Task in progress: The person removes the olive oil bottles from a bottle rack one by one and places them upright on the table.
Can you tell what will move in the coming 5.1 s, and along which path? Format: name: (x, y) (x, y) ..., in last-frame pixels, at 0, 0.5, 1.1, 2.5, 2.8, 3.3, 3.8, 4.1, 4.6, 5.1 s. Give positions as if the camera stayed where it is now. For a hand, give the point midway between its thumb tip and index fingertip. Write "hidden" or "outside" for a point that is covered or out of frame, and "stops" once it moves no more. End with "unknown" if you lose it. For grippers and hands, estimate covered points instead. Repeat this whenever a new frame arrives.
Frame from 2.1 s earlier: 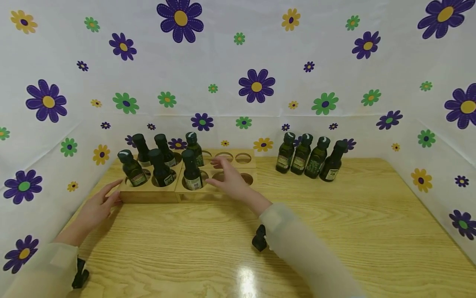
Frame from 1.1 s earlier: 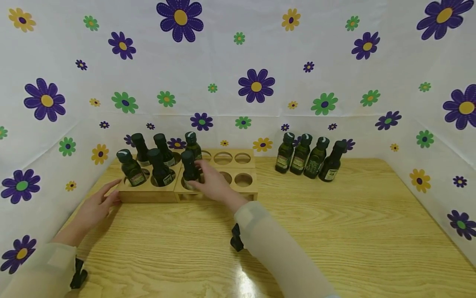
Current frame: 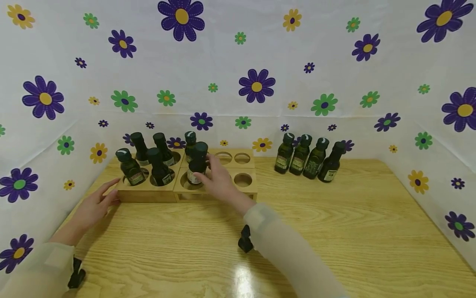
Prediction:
dark olive oil bottle with white label: (197, 165) (216, 159) (266, 161) (288, 168) stops
right hand: (201, 163) (219, 158) (267, 161) (289, 166) (289, 166) (289, 164) (297, 153) (281, 153) (234, 160) (207, 158)

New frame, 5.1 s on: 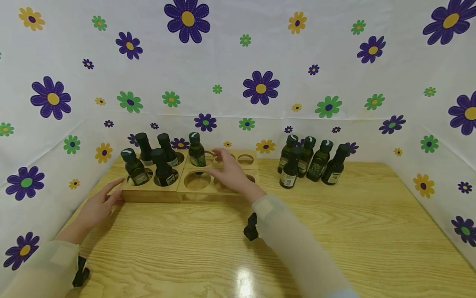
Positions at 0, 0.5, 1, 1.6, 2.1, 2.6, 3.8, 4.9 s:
green olive oil bottle with green label: (196, 151) (196, 151) (197, 151) (197, 150) (198, 151) (202, 152) (231, 147) (309, 174)
right hand: (211, 159) (202, 150) (199, 151) (199, 150) (200, 149) (203, 150) (233, 143) (310, 169)

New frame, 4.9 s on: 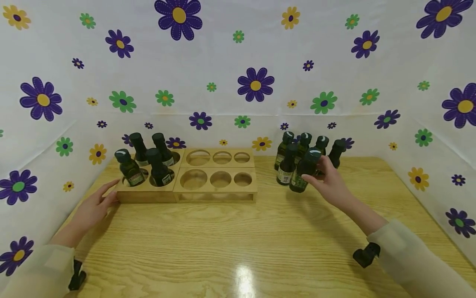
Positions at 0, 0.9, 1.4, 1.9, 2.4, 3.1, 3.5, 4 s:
right hand: (306, 166) (309, 163) (306, 160) (311, 157) (286, 160) (207, 167) (176, 170) (166, 168)

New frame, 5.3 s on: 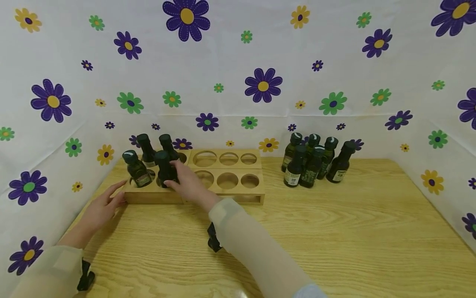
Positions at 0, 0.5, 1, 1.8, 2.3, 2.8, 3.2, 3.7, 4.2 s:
dark olive oil bottle with black label: (166, 170) (171, 158) (201, 157) (287, 165) (326, 173) (334, 174) (330, 172) stops
right hand: (171, 170) (176, 157) (206, 158) (289, 167) (327, 174) (334, 173) (332, 170) stops

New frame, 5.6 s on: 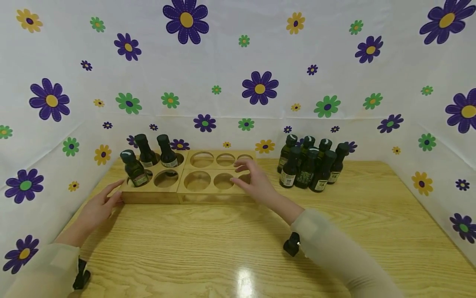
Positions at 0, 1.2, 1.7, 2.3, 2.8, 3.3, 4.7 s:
dark olive oil bottle with pale label: (167, 152) (167, 152) (168, 153) (168, 153) (169, 153) (171, 154) (214, 144)
right hand: (234, 171) (179, 158) (177, 156) (171, 154) (173, 154) (175, 154) (218, 145)

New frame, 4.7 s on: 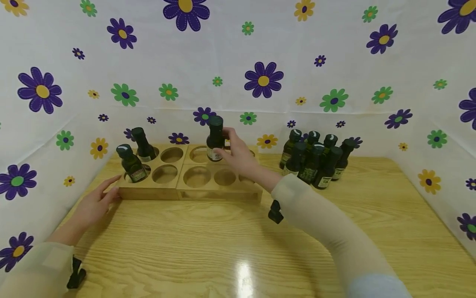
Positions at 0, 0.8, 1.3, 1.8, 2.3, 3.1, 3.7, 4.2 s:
dark olive oil bottle with pale label: (215, 140) (295, 152) (339, 166) (351, 178) (346, 174) stops
right hand: (219, 140) (296, 153) (338, 169) (352, 177) (347, 173) (349, 173) (309, 179) (246, 173)

